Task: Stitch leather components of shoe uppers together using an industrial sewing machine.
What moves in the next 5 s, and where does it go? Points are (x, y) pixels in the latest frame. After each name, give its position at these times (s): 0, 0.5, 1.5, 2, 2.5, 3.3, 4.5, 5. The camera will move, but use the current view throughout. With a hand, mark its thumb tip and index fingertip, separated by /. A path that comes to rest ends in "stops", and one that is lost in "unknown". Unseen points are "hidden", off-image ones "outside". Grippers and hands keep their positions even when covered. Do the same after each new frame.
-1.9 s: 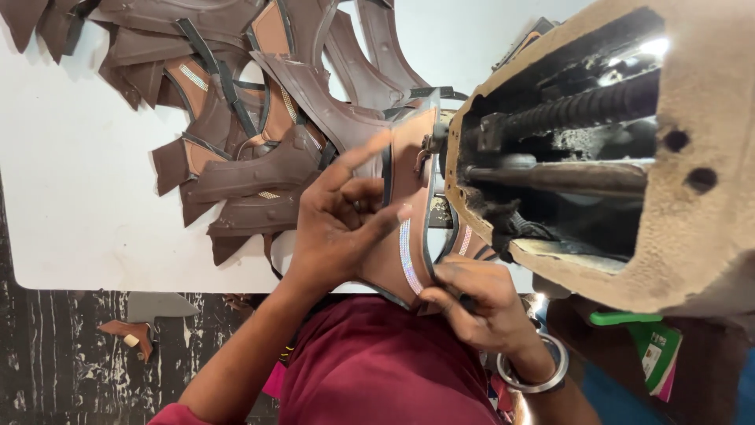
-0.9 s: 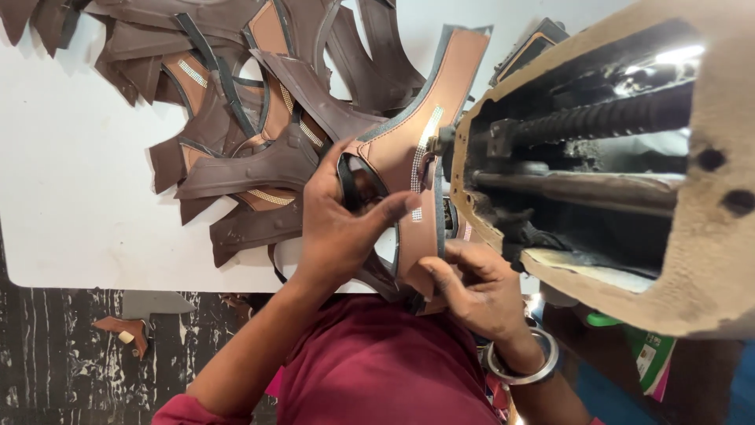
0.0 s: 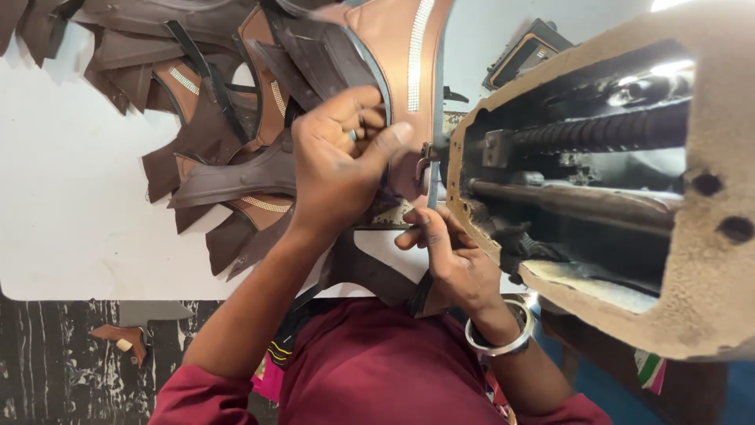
tan leather shoe upper with rhinestone strip: (395, 35) (369, 101) stops
tan leather shoe upper with rhinestone strip: (434, 297) (442, 274) (414, 286) (412, 275) (415, 280) (416, 240) (406, 150) (407, 146)
left hand: (405, 128)/(403, 107) (400, 217)/(340, 150) (414, 239)/(412, 207) (420, 226)/(411, 185) (420, 225)/(409, 182) (423, 254)/(401, 177) (415, 163)/(445, 111) (408, 157)/(414, 119)
right hand: (427, 216)/(410, 220) (469, 232)/(462, 225) (433, 273)/(441, 234) (437, 280)/(440, 240) (458, 312)/(456, 284) (451, 281)/(448, 258) (461, 229)/(434, 204) (463, 219)/(451, 178)

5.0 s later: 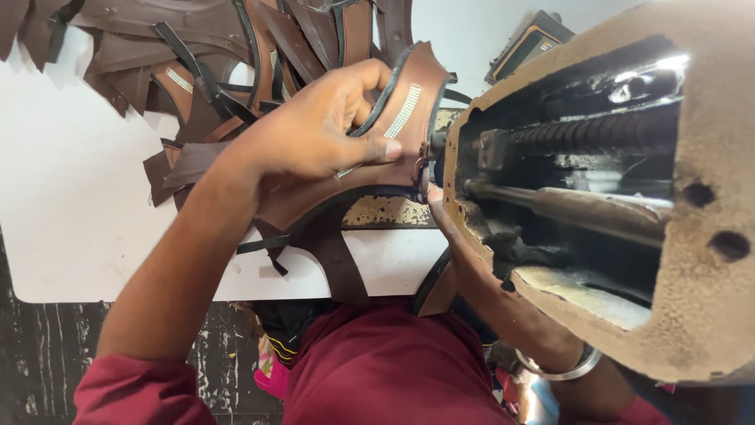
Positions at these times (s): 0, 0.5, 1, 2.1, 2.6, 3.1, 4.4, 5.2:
tan leather shoe upper with rhinestone strip: (395, 148) (379, 164) (379, 206) (372, 179) (378, 181) (380, 193) (390, 121) (308, 97)
left hand: (397, 159)/(403, 121) (387, 178)/(377, 116) (389, 208)/(365, 175) (383, 177)/(364, 115) (385, 188)/(370, 120) (390, 197)/(358, 163) (395, 241)/(382, 194) (389, 176)/(364, 148)
right hand: (455, 221)/(443, 180) (443, 223)/(435, 185) (443, 232)/(440, 208) (445, 254)/(449, 226) (421, 267)/(432, 217) (406, 282)/(423, 223) (425, 260)/(422, 234) (406, 271)/(402, 239)

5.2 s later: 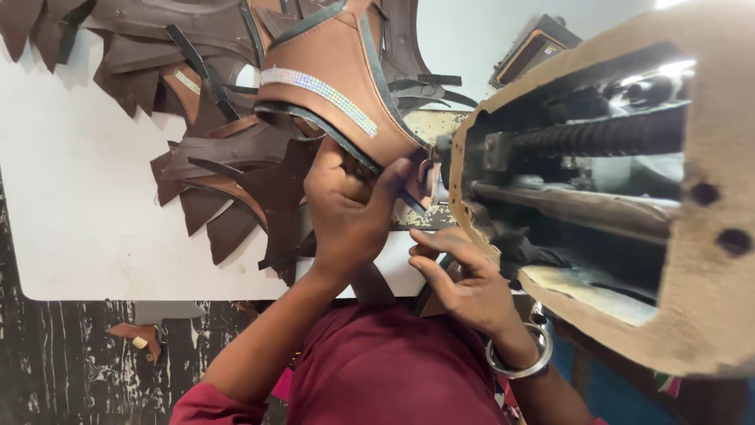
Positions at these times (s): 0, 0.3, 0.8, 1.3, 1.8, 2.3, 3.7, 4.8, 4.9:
tan leather shoe upper with rhinestone strip: (330, 83) (289, 183) (278, 207) (407, 271) (403, 262) (395, 263) (408, 196) (405, 80) (404, 53)
left hand: (407, 165)/(384, 137) (399, 192)/(389, 179) (404, 285)/(391, 242) (408, 264)/(396, 211) (407, 222)/(410, 180) (403, 214)/(406, 174) (416, 230)/(395, 180) (402, 167)/(402, 139) (403, 144)/(404, 114)
right hand: (417, 263)/(414, 231) (388, 257)/(390, 221) (343, 307)/(342, 258) (395, 320)/(402, 301) (408, 304)/(412, 296) (398, 313)/(406, 303) (442, 246)/(441, 242) (410, 239)/(402, 244) (420, 225)/(410, 223)

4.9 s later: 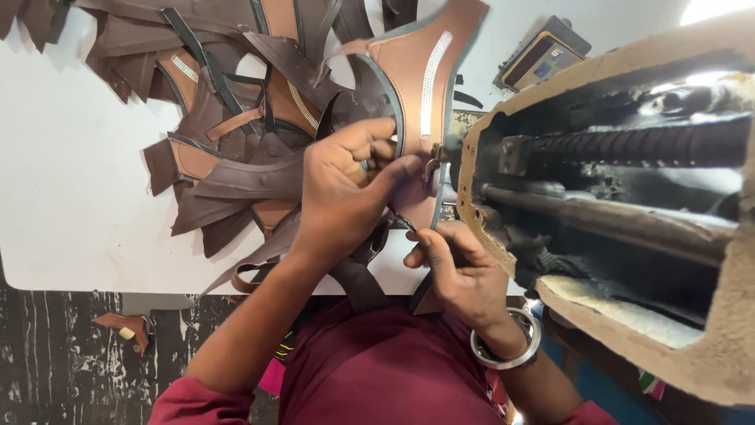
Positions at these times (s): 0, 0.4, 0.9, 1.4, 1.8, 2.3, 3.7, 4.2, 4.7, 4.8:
tan leather shoe upper with rhinestone strip: (352, 109) (352, 109) (352, 109) (338, 73) (347, 67) stops
tan leather shoe upper with rhinestone strip: (419, 68) (394, 27) (439, 118) stops
tan leather shoe upper with rhinestone strip: (481, 269) (481, 269) (481, 269) (478, 305) (531, 341) (499, 415) (483, 338) (476, 239) (467, 225) (472, 234)
bunch of dark brown leather uppers: (242, 163) (242, 163) (267, 155) (242, 112) (244, 143) stops
left hand: (414, 160)/(416, 129) (404, 113)/(390, 79) (355, 206)/(310, 169) (262, 95)/(236, 53) (368, 226)/(306, 162) (426, 251)/(424, 217) (428, 248)/(428, 163) (429, 198)/(460, 97) (446, 155)/(458, 139) (442, 173)/(451, 151)
right hand: (426, 239)/(416, 236) (448, 220)/(435, 220) (482, 259)/(480, 247) (482, 271)/(479, 251) (482, 256)/(489, 248) (441, 291)/(454, 254) (457, 268)/(458, 252) (459, 260)/(452, 232) (455, 255)/(454, 217) (452, 259)/(455, 218)

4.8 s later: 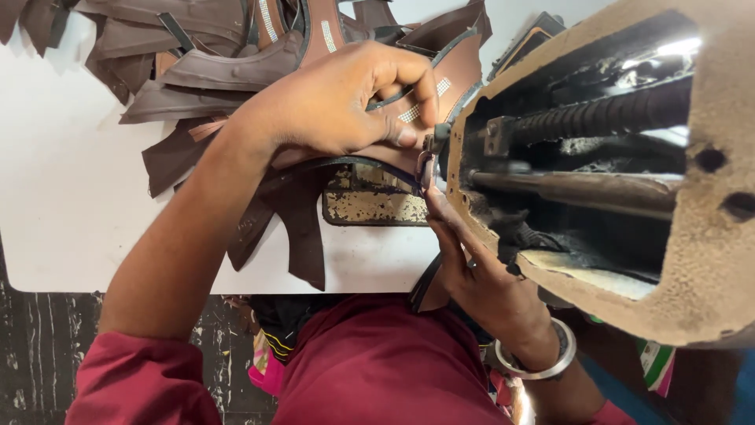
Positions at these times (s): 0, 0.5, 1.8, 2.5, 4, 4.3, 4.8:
tan leather shoe upper with rhinestone strip: (399, 144) (387, 149) (353, 218) (340, 235) (363, 179) stops
left hand: (416, 146)/(423, 124) (390, 150)/(403, 143) (354, 227)/(351, 216) (335, 252)/(332, 246) (428, 240)/(435, 206) (435, 218)/(423, 220) (422, 219)/(417, 234)
right hand: (433, 235)/(434, 194) (514, 224)/(518, 182) (610, 282)/(614, 275) (487, 218)/(486, 207) (503, 234)/(511, 204) (500, 220)/(503, 206) (498, 227)/(498, 219)

